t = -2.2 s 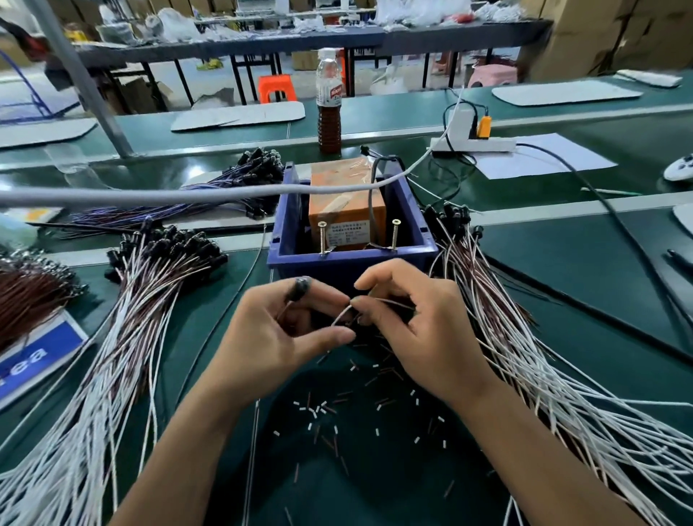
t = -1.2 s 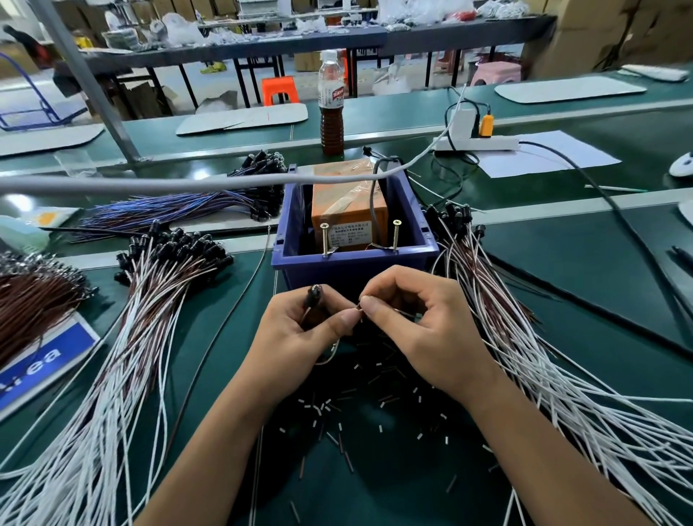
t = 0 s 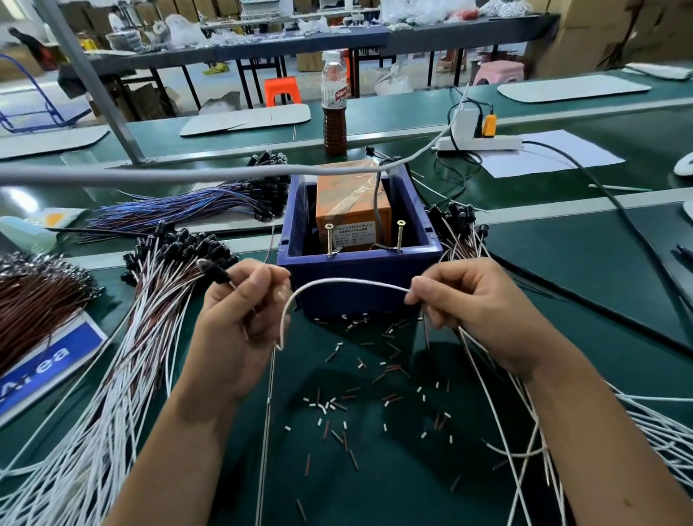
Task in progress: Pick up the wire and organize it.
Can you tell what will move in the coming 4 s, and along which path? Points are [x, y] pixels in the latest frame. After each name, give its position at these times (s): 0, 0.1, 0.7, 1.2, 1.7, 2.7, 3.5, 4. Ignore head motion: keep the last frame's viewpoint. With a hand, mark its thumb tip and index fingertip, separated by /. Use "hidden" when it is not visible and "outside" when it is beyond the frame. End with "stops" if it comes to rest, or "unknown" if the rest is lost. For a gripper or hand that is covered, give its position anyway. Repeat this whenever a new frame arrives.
white and brown wire with black bulb socket: [309, 285] [309, 285] [370, 395] [356, 386] [359, 384] [304, 391] [344, 372] [342, 357]
left hand: [280, 276]/[278, 288] [257, 273]/[265, 283] [379, 369]/[373, 379] [370, 364]/[362, 375] [365, 355]/[364, 368] [345, 294]/[347, 304] [327, 264]/[327, 267] [315, 256]/[314, 255]
right hand: [413, 279]/[409, 302] [422, 278]/[415, 302] [373, 335]/[381, 327] [383, 322]/[384, 320] [370, 312]/[372, 327] [345, 332]/[343, 336] [405, 264]/[390, 280] [436, 258]/[419, 236]

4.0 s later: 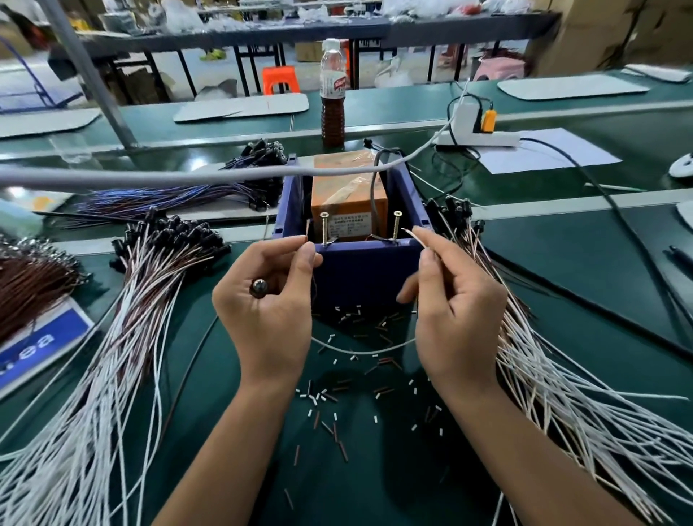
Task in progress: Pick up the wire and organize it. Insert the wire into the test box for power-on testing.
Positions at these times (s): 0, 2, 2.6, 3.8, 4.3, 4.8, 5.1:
white and brown wire with black bulb socket: [334, 348] [496, 252] [546, 274] [522, 284] hidden hidden hidden
left hand: [309, 245]/[308, 244] [453, 205]/[517, 227] [511, 183]/[546, 203] unknown
right hand: [432, 250]/[416, 228] [507, 242]/[521, 204] [559, 260]/[539, 280] [588, 285]/[604, 304] [538, 296]/[550, 301] [335, 358]/[353, 356] [256, 360]/[263, 348]

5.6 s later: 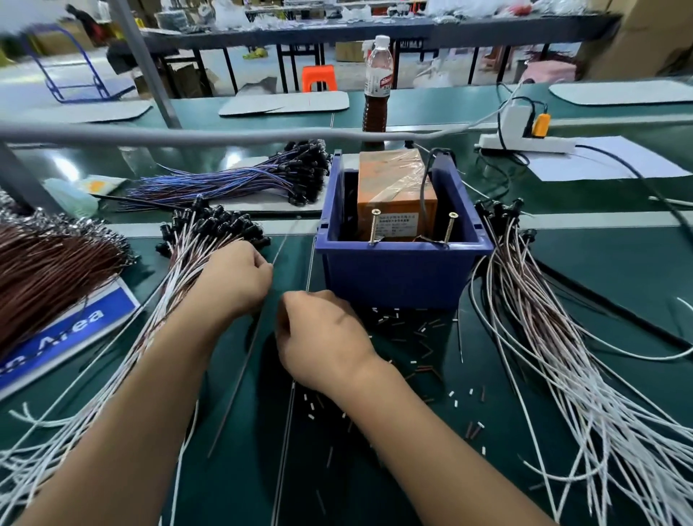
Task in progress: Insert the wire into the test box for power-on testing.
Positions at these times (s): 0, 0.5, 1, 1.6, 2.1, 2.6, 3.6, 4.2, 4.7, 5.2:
white and brown wire with black bulb socket: hidden [253, 263] [220, 270] [274, 264] [327, 258] [375, 324] [394, 307] [404, 314] [406, 317] [393, 294]
single brown wire: [253, 336] [271, 327] stops
left hand: [260, 269]/[259, 291] [223, 265]/[221, 258] [221, 183]/[223, 186] unknown
right hand: [281, 330]/[288, 329] [277, 332]/[284, 323] [245, 309]/[256, 304] unknown

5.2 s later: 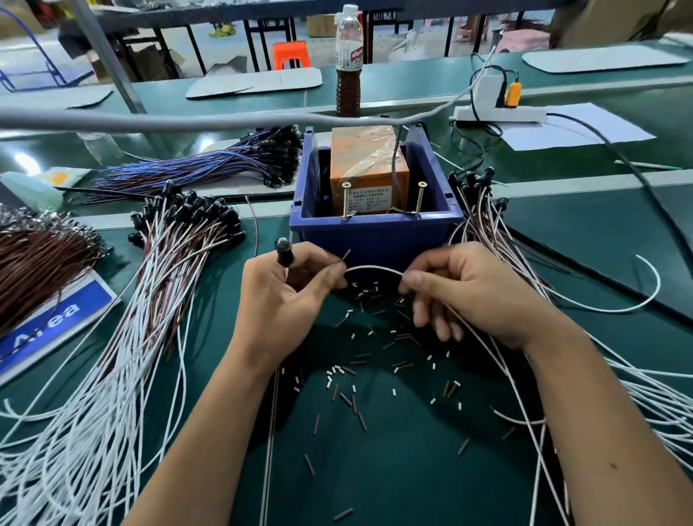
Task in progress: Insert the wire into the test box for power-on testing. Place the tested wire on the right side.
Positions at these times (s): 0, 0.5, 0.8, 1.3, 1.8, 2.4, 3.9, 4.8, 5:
white and brown wire with black bulb socket: [370, 267] [375, 277] [379, 277] [377, 284] [353, 288] [368, 265] [351, 333] [351, 257] [358, 254]
left hand: [341, 269]/[342, 274] [361, 293]/[364, 301] [377, 309]/[373, 313] [379, 305]/[372, 309] [387, 310]/[386, 313] [360, 279]/[357, 285] [363, 290]/[358, 297] [338, 280]/[344, 288] [325, 255]/[334, 269]
right hand: [405, 275]/[406, 295] [400, 280]/[398, 290] [409, 285]/[408, 293] [395, 277]/[392, 286] [382, 278]/[385, 284] [398, 263]/[404, 287] [377, 273]/[359, 261] [390, 246]/[383, 252] [412, 229]/[404, 238]

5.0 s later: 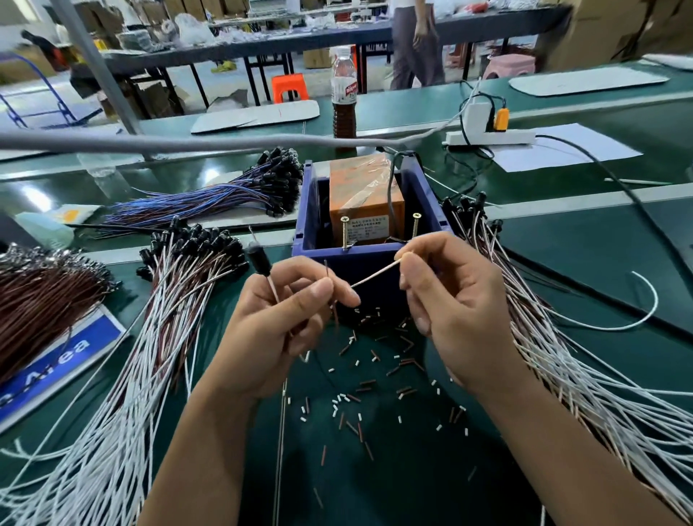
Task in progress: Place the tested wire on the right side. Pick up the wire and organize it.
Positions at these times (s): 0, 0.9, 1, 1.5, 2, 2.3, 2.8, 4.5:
white and brown wire with black bulb socket: [357, 284] [362, 313] [361, 314] [361, 313] [360, 313] [360, 319] [467, 312] [509, 295]
left hand: [325, 288]/[335, 300] [331, 256]/[336, 257] [334, 256]/[338, 257] [336, 253]/[341, 260] [338, 253]/[343, 261] [323, 249]/[333, 260] [385, 177]/[445, 199] [505, 300]/[521, 285]
right hand: [407, 258]/[401, 267] [436, 247]/[429, 247] [435, 247]/[428, 245] [432, 248]/[422, 243] [431, 249]/[421, 243] [438, 246]/[430, 241] [626, 210]/[631, 187] [500, 291]/[526, 310]

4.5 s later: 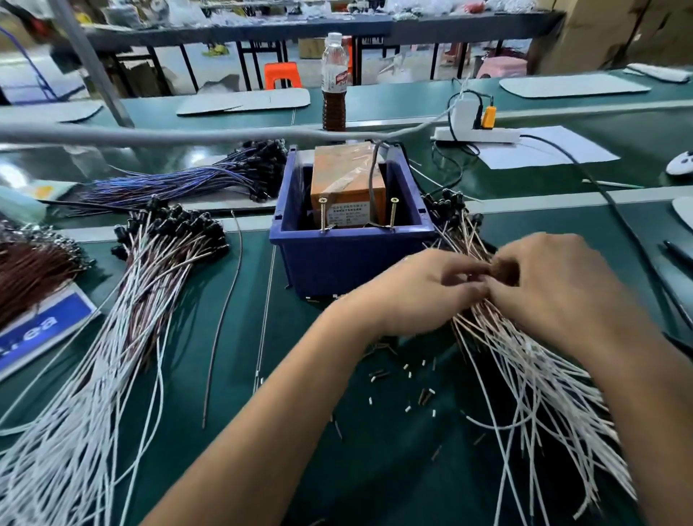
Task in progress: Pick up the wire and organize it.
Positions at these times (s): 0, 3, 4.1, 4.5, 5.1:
white and brown wire with black bulb socket: hidden [291, 283] [344, 289] [344, 291] [356, 294]
left hand: [477, 288]/[494, 275] [268, 231]/[244, 234] [330, 294]/[337, 288] [343, 297]/[341, 296] [340, 299]/[339, 299]
right hand: [473, 281]/[497, 299] [333, 250]/[344, 257] [359, 280]/[361, 280] [354, 283]/[356, 284] [366, 270]/[366, 277]

